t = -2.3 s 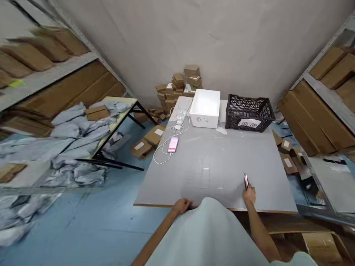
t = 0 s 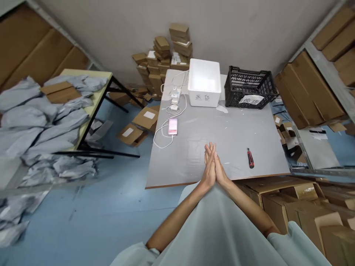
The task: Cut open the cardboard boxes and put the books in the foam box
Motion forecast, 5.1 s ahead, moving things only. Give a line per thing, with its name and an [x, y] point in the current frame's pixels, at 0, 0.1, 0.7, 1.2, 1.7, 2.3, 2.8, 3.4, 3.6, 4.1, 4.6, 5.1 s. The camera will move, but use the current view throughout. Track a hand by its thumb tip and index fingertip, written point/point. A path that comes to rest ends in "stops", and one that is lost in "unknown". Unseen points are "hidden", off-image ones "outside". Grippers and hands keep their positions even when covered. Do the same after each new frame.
medium taped cardboard box: hidden hidden outside outside outside [226, 168] [212, 162] [210, 155] stops
small taped cardboard box: hidden hidden outside outside outside outside outside outside outside outside [257, 174] [234, 159]
right hand: [213, 153]/[205, 144] [215, 153]/[206, 143] outside outside outside [248, 185]/[244, 181] [234, 175]/[233, 172] outside outside outside [276, 205]/[274, 192] [241, 176]/[243, 175]

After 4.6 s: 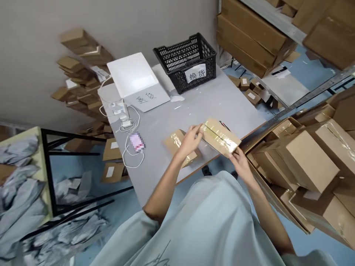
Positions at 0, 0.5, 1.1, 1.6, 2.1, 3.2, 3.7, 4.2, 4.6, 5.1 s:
small taped cardboard box: [220, 137] [201, 137] [197, 137] stops
narrow yellow-taped cardboard box: outside outside outside outside [314, 160] [206, 124] stops
wide taped cardboard box with white label: [354, 212] [354, 212] [354, 212] [354, 212] [354, 212] [354, 212] [353, 206] outside outside [229, 102]
left hand: [201, 131]/[205, 125] [186, 131]/[188, 131] outside outside [336, 158]/[314, 135] [263, 127]/[262, 121] [354, 213]/[338, 193] outside [339, 191]/[320, 148] [226, 119]/[226, 113]
right hand: [229, 154]/[230, 144] [199, 148]/[203, 145] outside outside outside [291, 170]/[286, 162] outside outside unknown

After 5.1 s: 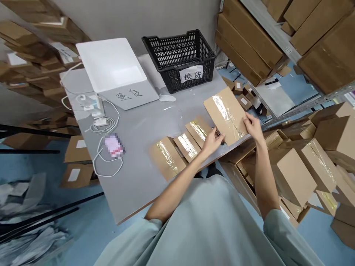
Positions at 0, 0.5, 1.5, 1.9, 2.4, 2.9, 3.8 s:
medium taped cardboard box: [168, 157] [168, 157] [170, 145] [171, 140] stops
small taped cardboard box: [187, 146] [187, 146] [177, 131] [186, 133] stops
narrow yellow-taped cardboard box: [199, 131] [199, 131] [194, 121] [201, 124] stops
wide taped cardboard box with white label: [227, 115] [217, 120] [211, 110] [218, 114] stops
large taped cardboard box: [292, 176] [292, 176] [292, 176] [292, 176] [292, 176] [305, 179] [184, 210]
left hand: [224, 135]/[224, 128] [206, 133]/[204, 129] unknown
right hand: [243, 117]/[239, 113] [230, 117]/[227, 115] [228, 119]/[229, 117] [303, 198]/[296, 186] [346, 231]/[332, 220] [323, 203]/[313, 189] [213, 209]/[207, 200]

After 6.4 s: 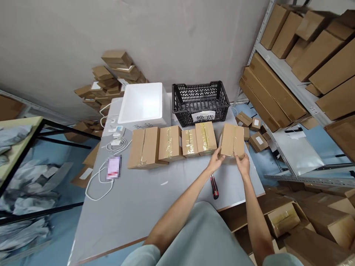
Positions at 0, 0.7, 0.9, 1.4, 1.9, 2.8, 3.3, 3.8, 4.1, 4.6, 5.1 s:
wide taped cardboard box with white label: [232, 142] [182, 197] [172, 198] [173, 196] [171, 194] [165, 202] [170, 197] [167, 198] [166, 198] [171, 195] [167, 206]
left hand: [227, 155]/[224, 145] [153, 198]/[161, 184] [139, 202]/[144, 188] [142, 235]/[145, 207] [139, 207]/[144, 199] [121, 231]/[129, 217] [128, 220]/[136, 211] unknown
right hand: [235, 157]/[239, 156] [145, 247]/[151, 237] [136, 243]/[147, 232] [184, 204]/[186, 195] [176, 194]/[182, 185] [175, 208]/[182, 200] [184, 200]/[188, 192] [177, 207]/[182, 200] [175, 197]/[183, 202] [183, 211]/[186, 200] [175, 211]/[184, 214]

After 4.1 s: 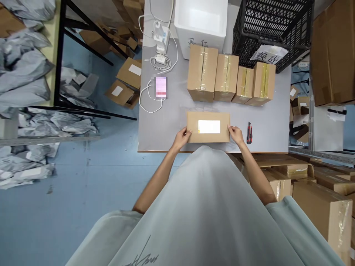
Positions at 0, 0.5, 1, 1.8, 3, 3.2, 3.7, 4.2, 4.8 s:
wide taped cardboard box with white label: [208, 127] [208, 127] [209, 133] [209, 131] [218, 123] [213, 121] [225, 122] [218, 123] [209, 126]
left hand: [192, 130]/[192, 125] [188, 139]/[189, 132] [189, 134]/[189, 132] [191, 142]/[192, 134] [214, 132]/[210, 123] [204, 129]/[200, 119] [209, 130]/[211, 126] [199, 127]/[199, 123] [187, 128]/[188, 126]
right hand: [228, 125]/[227, 133] [226, 139]/[225, 133] [229, 134]/[230, 140] [223, 145]/[223, 136] [228, 134]/[230, 123] [226, 131]/[226, 121] [229, 128]/[242, 118] [240, 125]/[235, 122] [227, 130]/[225, 129]

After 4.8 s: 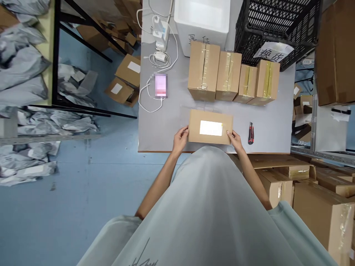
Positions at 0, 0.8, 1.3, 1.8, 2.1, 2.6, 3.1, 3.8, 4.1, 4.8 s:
medium taped cardboard box: [229, 75] [229, 75] [229, 75] [229, 75] [245, 79] [254, 79] stops
small taped cardboard box: [247, 83] [247, 83] [247, 83] [249, 79] [262, 84] [269, 85] stops
narrow yellow-taped cardboard box: [267, 82] [267, 82] [267, 82] [269, 78] [282, 82] [288, 84] stops
wide taped cardboard box with white label: [210, 127] [222, 125] [213, 125] [213, 125] [213, 125] [213, 125] [207, 133] [212, 135] [212, 136] [208, 136]
large taped cardboard box: [204, 70] [204, 70] [204, 70] [203, 71] [219, 76] [230, 75] stops
left hand: [188, 129]/[189, 126] [211, 130]/[206, 117] [191, 111]/[186, 106] [200, 78]/[195, 76] [219, 85]/[212, 82] [215, 86]/[208, 85] [196, 133]/[193, 118] [191, 126]/[191, 122] [194, 138]/[191, 126] [192, 141]/[193, 130]
right hand: [228, 132]/[226, 130] [236, 127]/[235, 117] [240, 118]/[241, 112] [258, 91]/[273, 91] [271, 95]/[284, 95] [266, 103]/[270, 100] [230, 118]/[224, 124] [237, 140]/[235, 139] [252, 132]/[258, 131] [241, 130]/[245, 131]

